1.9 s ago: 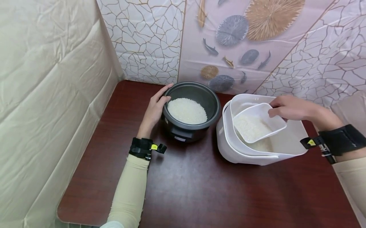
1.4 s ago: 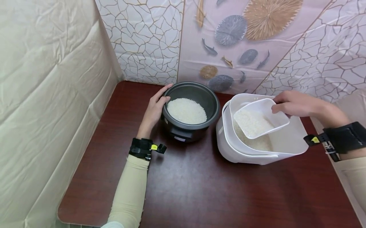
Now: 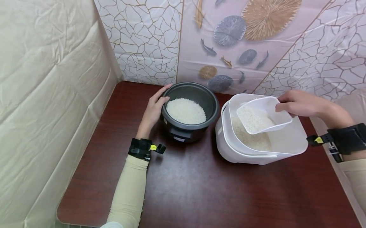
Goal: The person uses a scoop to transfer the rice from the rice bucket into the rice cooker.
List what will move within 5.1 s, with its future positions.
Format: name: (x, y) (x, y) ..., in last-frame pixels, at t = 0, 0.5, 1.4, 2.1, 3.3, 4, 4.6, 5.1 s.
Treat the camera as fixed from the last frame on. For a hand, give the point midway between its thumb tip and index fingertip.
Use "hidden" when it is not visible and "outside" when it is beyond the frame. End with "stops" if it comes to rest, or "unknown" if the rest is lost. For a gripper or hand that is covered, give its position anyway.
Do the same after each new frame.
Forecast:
white plastic rice scoop: (265, 115) (263, 110) (234, 94) (215, 90) (212, 94) (211, 94) stops
right hand: (278, 110) (275, 105) (255, 93) (238, 86) (234, 90) (233, 90) (235, 89) (235, 87)

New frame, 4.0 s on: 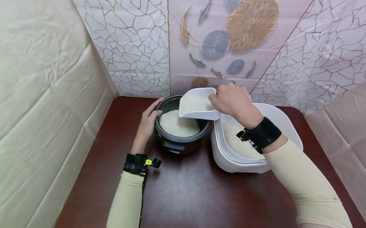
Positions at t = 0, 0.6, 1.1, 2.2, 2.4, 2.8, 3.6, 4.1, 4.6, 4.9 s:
white plastic rice scoop: (200, 104) (198, 103) (199, 102) (198, 100) (198, 99) (197, 99) (195, 100) (190, 102) (188, 99) (188, 100)
right hand: (222, 99) (223, 98) (222, 96) (223, 95) (222, 94) (221, 94) (214, 92) (210, 96) (205, 92) (204, 91)

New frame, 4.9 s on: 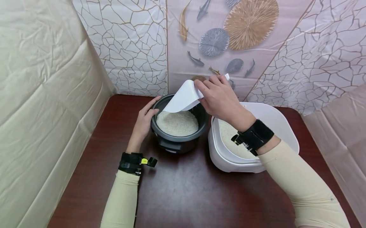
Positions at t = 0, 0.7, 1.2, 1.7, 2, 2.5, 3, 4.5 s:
white plastic rice scoop: (185, 98) (186, 96) (185, 101) (192, 98) (202, 97) (230, 98) (247, 106) (258, 133)
right hand: (201, 89) (202, 89) (203, 92) (208, 89) (218, 91) (245, 93) (262, 101) (268, 127)

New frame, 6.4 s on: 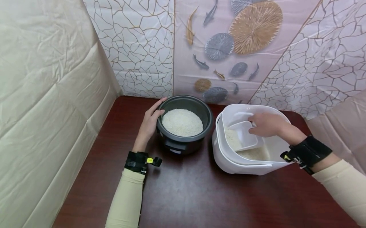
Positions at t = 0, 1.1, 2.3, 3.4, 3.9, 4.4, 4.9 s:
white plastic rice scoop: (243, 136) (240, 135) (245, 128) (254, 125) (254, 123) (252, 117) (236, 105)
right hand: (254, 128) (246, 126) (255, 122) (267, 119) (267, 118) (265, 111) (250, 102)

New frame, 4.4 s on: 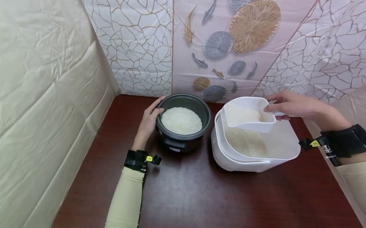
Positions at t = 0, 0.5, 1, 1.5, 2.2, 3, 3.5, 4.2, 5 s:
white plastic rice scoop: (251, 115) (235, 103) (213, 102) (210, 102) (211, 101) (207, 101) (210, 103) (213, 106) (202, 104)
right hand: (263, 109) (248, 100) (230, 98) (225, 97) (226, 95) (219, 89) (221, 89) (227, 96) (214, 92)

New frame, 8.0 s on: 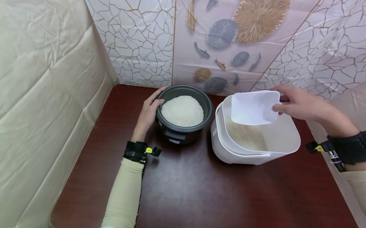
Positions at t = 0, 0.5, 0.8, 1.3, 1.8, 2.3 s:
white plastic rice scoop: (256, 108) (251, 116) (250, 118) (249, 112) (245, 109) (238, 112)
right hand: (270, 100) (267, 106) (263, 110) (264, 106) (260, 104) (249, 110)

